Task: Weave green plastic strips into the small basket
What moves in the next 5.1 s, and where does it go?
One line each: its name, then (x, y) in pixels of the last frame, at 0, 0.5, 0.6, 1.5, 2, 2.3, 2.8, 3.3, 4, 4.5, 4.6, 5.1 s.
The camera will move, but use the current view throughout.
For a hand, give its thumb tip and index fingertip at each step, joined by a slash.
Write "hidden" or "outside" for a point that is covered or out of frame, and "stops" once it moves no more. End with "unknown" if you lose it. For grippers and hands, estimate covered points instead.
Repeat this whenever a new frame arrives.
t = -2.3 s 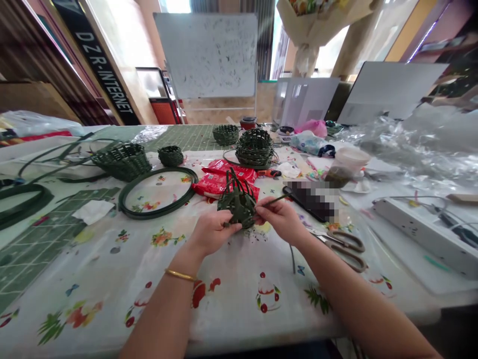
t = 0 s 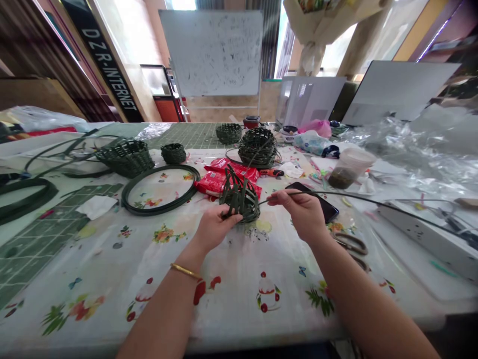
small unfinished green woven basket: (241, 199) (247, 204) (247, 204) (250, 201) (250, 204) (253, 207) (243, 202) (239, 202) (239, 199) (238, 201) (237, 200) (242, 204)
long green plastic strip: (329, 193) (321, 179) (320, 181) (320, 203) (323, 209) (325, 206) (305, 171) (304, 160) (277, 203) (285, 207) (281, 203) (285, 210)
left hand: (241, 216)/(236, 221) (243, 213)/(232, 217) (242, 213)/(232, 217) (253, 228)/(249, 230) (255, 231)/(252, 233) (251, 221)/(252, 220) (247, 216)/(242, 218) (243, 210)/(238, 210) (245, 212)/(240, 213) (249, 214)/(242, 219) (249, 213)/(244, 217) (248, 209)/(242, 211)
right hand: (277, 194)/(273, 197) (282, 189)/(277, 196) (282, 188)/(278, 195) (288, 199)/(274, 179) (283, 205)/(277, 193) (278, 203)/(279, 175) (256, 211)/(262, 203) (257, 207)/(248, 201) (247, 217)/(241, 209) (250, 217)/(245, 205) (251, 216)/(246, 203) (251, 212)/(254, 212)

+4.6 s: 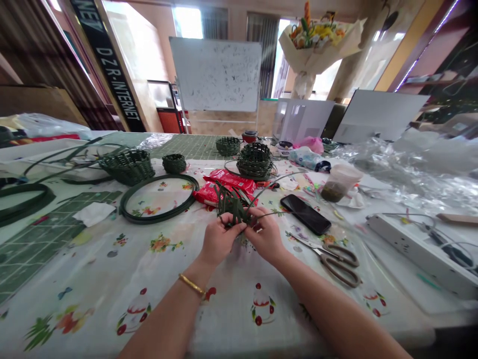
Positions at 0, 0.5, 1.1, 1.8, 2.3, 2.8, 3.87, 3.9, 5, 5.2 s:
long green plastic strip: (276, 213) (280, 220) (275, 208) (272, 183) (286, 229) (282, 211) (277, 220) (277, 220) (287, 236) (275, 226)
left hand: (246, 223)/(241, 227) (246, 218)/(239, 221) (245, 221)/(238, 224) (246, 226)/(243, 226) (247, 223)/(239, 226) (242, 219)/(239, 224) (248, 229)/(244, 229) (248, 230)/(244, 230) (236, 215)/(232, 224) (239, 224)/(237, 226)
right hand: (248, 226)/(243, 213) (248, 222)/(251, 222) (248, 228)/(246, 221) (250, 215)/(259, 218) (254, 222)/(256, 218) (251, 221)/(249, 225) (250, 225)/(243, 226) (250, 227)/(242, 226) (245, 229)/(248, 234) (246, 230)/(252, 238)

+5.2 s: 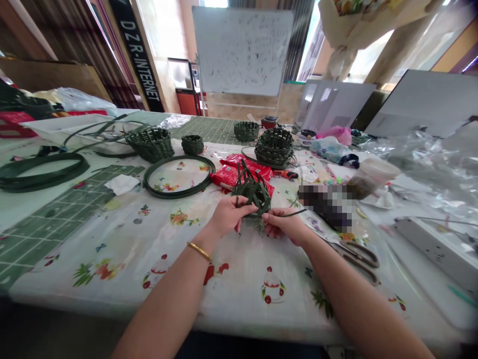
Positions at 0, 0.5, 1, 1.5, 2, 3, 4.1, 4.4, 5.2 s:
small unfinished green woven basket: (252, 195) (246, 191) (243, 190) (243, 196) (252, 216) (259, 215) (252, 200) (254, 202) (252, 204)
long green plastic strip: (293, 213) (311, 219) (296, 208) (314, 224) (319, 237) (341, 223) (328, 224) (323, 229) (325, 216)
left hand: (256, 207)/(253, 209) (249, 211)/(248, 209) (247, 207)/(244, 206) (247, 205)/(243, 203) (246, 196)/(241, 180) (255, 236)/(256, 201) (252, 222)/(241, 186) (255, 223)/(244, 190) (252, 220)/(239, 190)
right hand: (262, 214)/(266, 222) (265, 210)/(269, 210) (270, 204)/(271, 202) (261, 231)/(254, 218) (268, 213)/(262, 211) (257, 239)/(263, 206) (263, 218)/(269, 210) (260, 220)/(266, 196) (262, 225)/(265, 201)

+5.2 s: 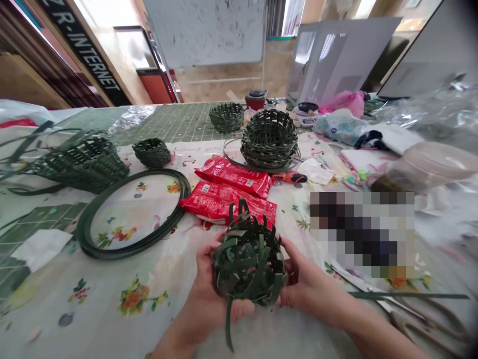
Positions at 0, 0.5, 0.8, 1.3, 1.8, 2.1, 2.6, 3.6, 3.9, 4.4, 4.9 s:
small unfinished green woven basket: (249, 261) (251, 261) (253, 273) (259, 275) (268, 299) (275, 286) (273, 312) (266, 275) (265, 268) (261, 270) (240, 264)
long green plastic strip: (388, 295) (452, 357) outside outside outside outside outside outside outside (374, 332) (378, 352)
left hand: (252, 308)/(222, 246) (221, 321)/(225, 224) (150, 269)/(219, 253) (118, 307)/(203, 268) outside/(205, 264) outside/(208, 277) (144, 349)/(198, 277) (246, 350)/(205, 263) (248, 335)/(208, 259) (208, 301)/(208, 245) (206, 252)/(215, 232)
right hand: (270, 302)/(267, 237) (274, 304)/(264, 242) (283, 299)/(281, 284) (314, 331)/(307, 313) (317, 307)/(310, 313) (317, 279)/(315, 308) (324, 350)/(313, 337) (314, 277)/(320, 324) (310, 270)/(326, 322) (312, 309)/(305, 314) (262, 298)/(256, 255)

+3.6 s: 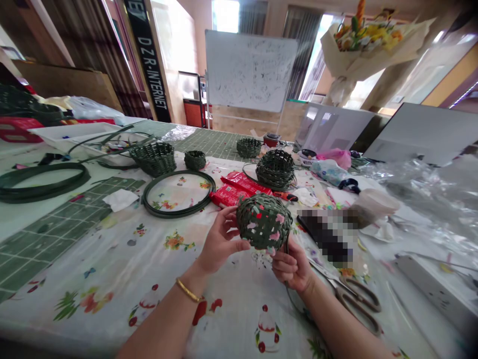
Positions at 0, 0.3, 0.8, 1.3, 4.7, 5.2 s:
small unfinished green woven basket: (264, 222) (263, 221) (261, 223) (246, 231) (243, 236) (243, 237)
long green plastic strip: (295, 299) (293, 293) (308, 253) (314, 277) hidden hidden
left hand: (251, 244)/(238, 208) (252, 240)/(238, 209) (236, 225)/(236, 207) (231, 214)/(234, 210) (223, 216)/(243, 219) (216, 210)/(241, 213)
right hand: (287, 234)/(285, 253) (286, 232)/(288, 252) (282, 242)/(279, 253) (256, 252)/(255, 233) unknown

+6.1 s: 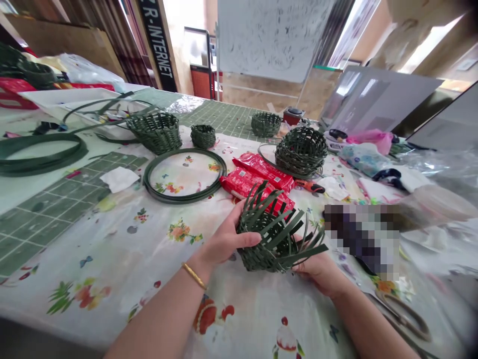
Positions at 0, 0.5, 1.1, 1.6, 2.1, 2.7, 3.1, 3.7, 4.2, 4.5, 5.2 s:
small unfinished green woven basket: (270, 237) (270, 231) (286, 217) (283, 216) (287, 214) (277, 219) (274, 220) (268, 215) (269, 217) (280, 218) (277, 218)
long green plastic strip: (377, 304) (310, 231) (369, 299) (361, 278) (354, 273) (355, 277) (362, 281) (383, 297) (354, 276) (319, 248) (329, 249)
left hand: (261, 236)/(259, 200) (264, 241)/(257, 194) (272, 247)/(290, 233) (276, 247)/(294, 238) (274, 241)/(288, 225) (273, 247)/(274, 238) (270, 250)/(271, 245) (275, 243)/(266, 240) (268, 245)/(267, 238) (272, 248)/(279, 245) (280, 250)/(277, 248)
right hand: (287, 267)/(287, 256) (293, 255)/(288, 250) (285, 245)/(288, 240) (286, 244)/(291, 240) (289, 246)/(288, 241) (284, 254)/(286, 230) (283, 254)/(285, 230) (301, 247)/(295, 246) (298, 240)/(294, 242) (295, 260)/(281, 255) (301, 254)/(293, 248)

